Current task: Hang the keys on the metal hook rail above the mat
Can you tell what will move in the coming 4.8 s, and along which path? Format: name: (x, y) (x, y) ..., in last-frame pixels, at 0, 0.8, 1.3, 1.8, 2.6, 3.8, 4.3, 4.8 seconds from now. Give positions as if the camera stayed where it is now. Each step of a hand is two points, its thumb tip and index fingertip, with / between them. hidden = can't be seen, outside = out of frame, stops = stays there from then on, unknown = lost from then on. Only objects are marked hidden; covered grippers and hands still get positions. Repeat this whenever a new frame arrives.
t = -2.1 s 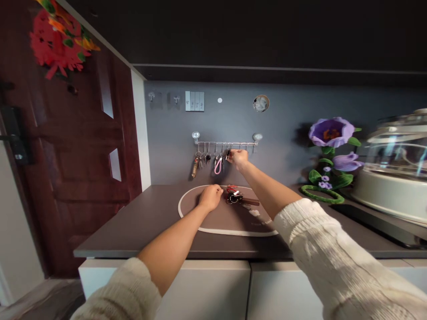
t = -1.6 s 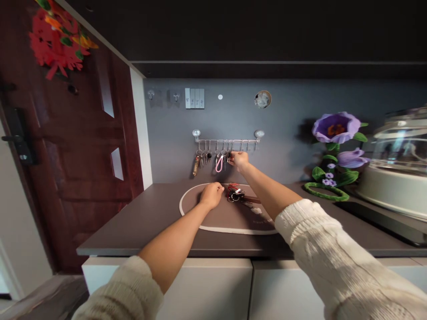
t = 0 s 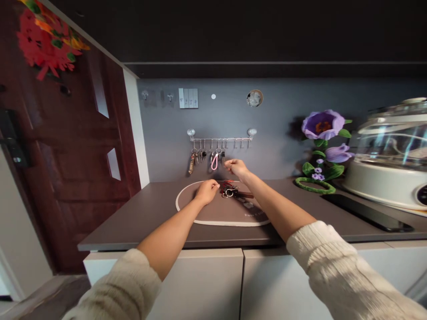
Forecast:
silver key with red strap: (227, 185) (226, 185) (227, 183) (225, 181) (222, 176) (219, 175) (215, 177) (214, 182)
left hand: (218, 185)/(219, 188) (216, 184)/(216, 186) (215, 184)/(216, 186) (216, 183)/(217, 185) (222, 182)/(221, 183) (209, 174)/(212, 176) (207, 171)/(208, 174) (208, 171)/(209, 174)
right hand: (225, 165)/(225, 166) (227, 186)/(227, 185) (226, 179)/(225, 178) (224, 172)/(224, 172) (220, 166)/(222, 167) (226, 170)/(227, 168) (217, 176)/(214, 173) (213, 176)/(214, 176)

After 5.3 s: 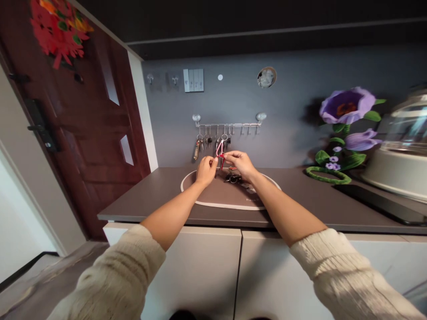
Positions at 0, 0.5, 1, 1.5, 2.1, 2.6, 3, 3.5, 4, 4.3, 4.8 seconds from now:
silver key with red strap: (222, 160) (236, 144) (235, 140) (237, 143) (238, 144) (237, 149) (233, 146) stops
left hand: (216, 159)/(216, 164) (222, 168)/(221, 173) (222, 168)/(221, 173) (222, 168)/(221, 173) (222, 168)/(221, 173) (222, 168)/(221, 173) (222, 169)/(222, 173) (226, 175)/(225, 177) (227, 181)/(227, 182) (225, 176)/(225, 178) (223, 168)/(223, 171)
right hand: (224, 156)/(223, 156) (237, 140)/(238, 140) (235, 134)/(236, 134) (236, 133)/(236, 135) (236, 135)/(237, 137) (234, 137)/(236, 141) (241, 142)/(239, 143) (237, 163)/(235, 163) (234, 172)/(232, 173) (234, 171)/(232, 172) (231, 171)/(229, 171)

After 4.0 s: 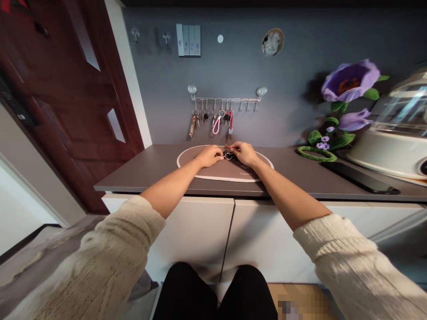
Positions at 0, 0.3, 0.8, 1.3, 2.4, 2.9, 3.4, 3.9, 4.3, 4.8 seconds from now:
key bunch with brown leather fob: (232, 157) (231, 156) (228, 153) (225, 151) (238, 141) (243, 128) (243, 124) (240, 125) stops
left hand: (223, 158)/(223, 158) (222, 152)/(222, 155) (220, 144)/(220, 147) (219, 140)/(219, 144) (224, 147)/(224, 151) stops
right hand: (231, 149)/(229, 150) (230, 148)/(228, 149) (228, 148)/(225, 148) (224, 146)/(223, 145) (241, 129)/(241, 133) (247, 113)/(248, 117) (246, 109)/(246, 111) (243, 112)/(244, 113) (242, 117)/(244, 117) (245, 117)/(246, 116)

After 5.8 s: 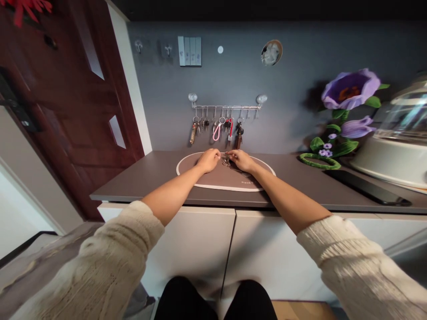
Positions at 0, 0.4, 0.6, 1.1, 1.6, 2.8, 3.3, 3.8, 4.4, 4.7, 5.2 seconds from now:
bunch of metal keys: (227, 163) (227, 162) (228, 161) (229, 159) (228, 158) (238, 150) (247, 132) (253, 124) (250, 126) stops
left hand: (218, 157)/(221, 158) (218, 158)/(221, 158) (218, 158)/(222, 158) (223, 154)/(224, 156) stops
right hand: (230, 157)/(226, 156) (230, 158)/(227, 158) (231, 158)/(230, 160) (228, 152)/(231, 154) (228, 148)/(229, 150) (241, 139)/(242, 144) (249, 126)/(249, 128) (255, 118)/(255, 118) (252, 118)/(254, 119) (252, 121)/(253, 122) (250, 124)/(251, 125)

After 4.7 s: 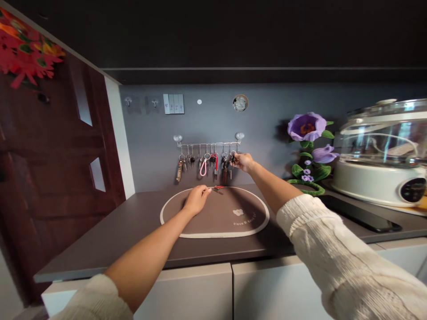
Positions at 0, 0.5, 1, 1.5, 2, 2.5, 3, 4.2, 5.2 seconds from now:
small key with thin red cord: (218, 189) (218, 189) (218, 189) (218, 189) (218, 189) (214, 188) (214, 191) (209, 192) (237, 163)
left hand: (210, 189)/(208, 197) (210, 189)/(208, 197) (209, 189)/(207, 196) (205, 186)/(206, 191) (204, 190)/(205, 192) (205, 192)/(206, 194) (204, 192)/(205, 194) (206, 185)/(207, 187) (208, 191)/(210, 194)
right hand: (233, 154)/(234, 155) (232, 157)/(233, 157) (236, 155)/(236, 156) (220, 179)/(219, 180) (217, 187)/(215, 186) (218, 187)/(216, 187) (216, 189)/(217, 190) (207, 188)/(211, 187) (236, 158)/(237, 160)

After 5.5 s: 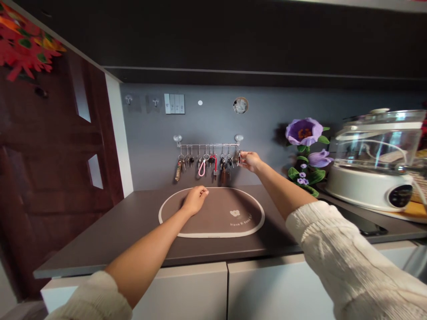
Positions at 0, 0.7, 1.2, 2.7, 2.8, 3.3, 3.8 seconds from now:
left hand: (207, 192)/(208, 196) (207, 192)/(208, 195) (208, 193)/(208, 188) (188, 179)/(175, 166) (188, 173)/(176, 162) (198, 159)/(190, 159) (193, 154)/(189, 153)
right hand: (239, 155)/(240, 154) (237, 159)/(238, 158) (243, 165)/(243, 164) (229, 174)/(240, 162) (227, 169)/(242, 158) (216, 160)/(233, 154) (224, 153)/(235, 151)

